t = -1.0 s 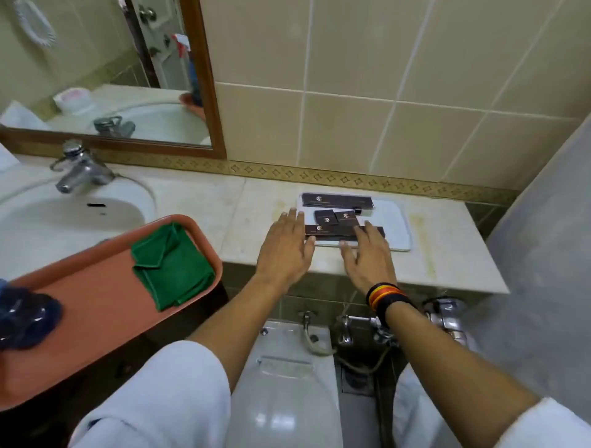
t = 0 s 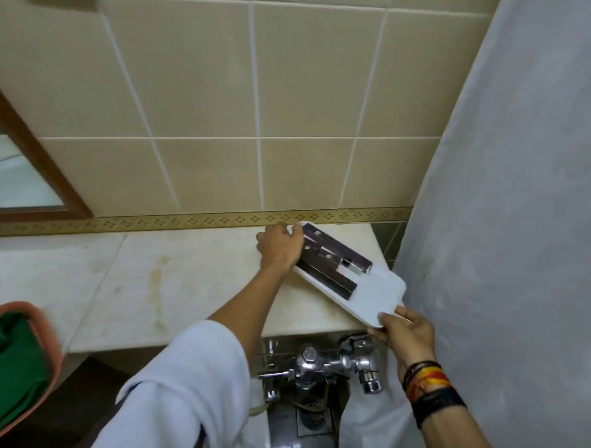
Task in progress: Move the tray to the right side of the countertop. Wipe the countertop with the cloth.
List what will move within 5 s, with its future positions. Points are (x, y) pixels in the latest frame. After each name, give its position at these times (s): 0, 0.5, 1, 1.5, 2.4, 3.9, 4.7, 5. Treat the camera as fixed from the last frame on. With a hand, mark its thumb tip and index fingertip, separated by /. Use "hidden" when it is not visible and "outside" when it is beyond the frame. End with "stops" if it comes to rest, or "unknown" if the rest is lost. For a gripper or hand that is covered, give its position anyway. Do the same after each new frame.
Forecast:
white tray with dark toiletry boxes: (348, 274) (388, 276) (376, 271) stops
green cloth: (18, 365) (18, 365) (18, 365) (21, 367) (134, 306) (308, 301) (251, 279) (186, 299)
left hand: (295, 222)/(288, 227) (362, 221)/(359, 225) (307, 239)/(307, 215) (18, 315)/(25, 290) (105, 289)/(111, 272) (233, 290)/(238, 266) (270, 273)/(263, 252) (200, 291)/(187, 271)
right hand: (378, 318)/(383, 310) (372, 323)/(388, 323) (290, 302)/(312, 271) outside (126, 332)/(130, 292) (292, 293)/(306, 274) (291, 256)/(286, 253) (283, 259)/(285, 255)

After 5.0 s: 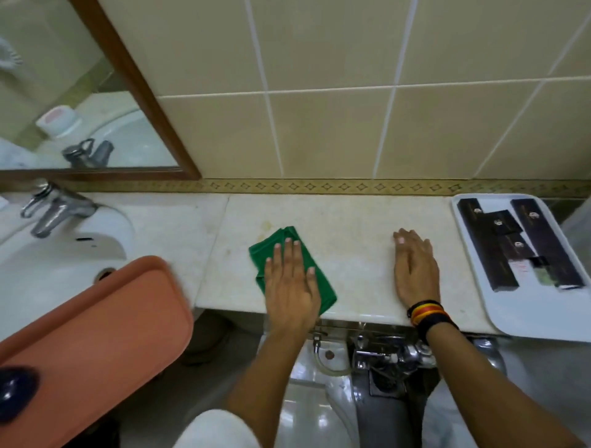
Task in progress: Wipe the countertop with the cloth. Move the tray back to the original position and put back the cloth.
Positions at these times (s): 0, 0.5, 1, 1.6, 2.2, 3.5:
white tray with dark toiletry boxes: (530, 265) (530, 265) (530, 265) (542, 280) (363, 249) (311, 282)
green cloth: (291, 271) (238, 240) (223, 240) (223, 247) (223, 247) (136, 331)
left hand: (308, 267)/(292, 243) (253, 240)/(240, 221) (241, 242)/(226, 223) (488, 206)/(460, 219) (287, 230)/(291, 247) (116, 299)/(116, 285)
right hand: (402, 241)/(398, 233) (392, 240)/(390, 237) (441, 295)/(443, 291) (570, 345)/(588, 340) (432, 255)/(431, 247) (153, 330)/(158, 322)

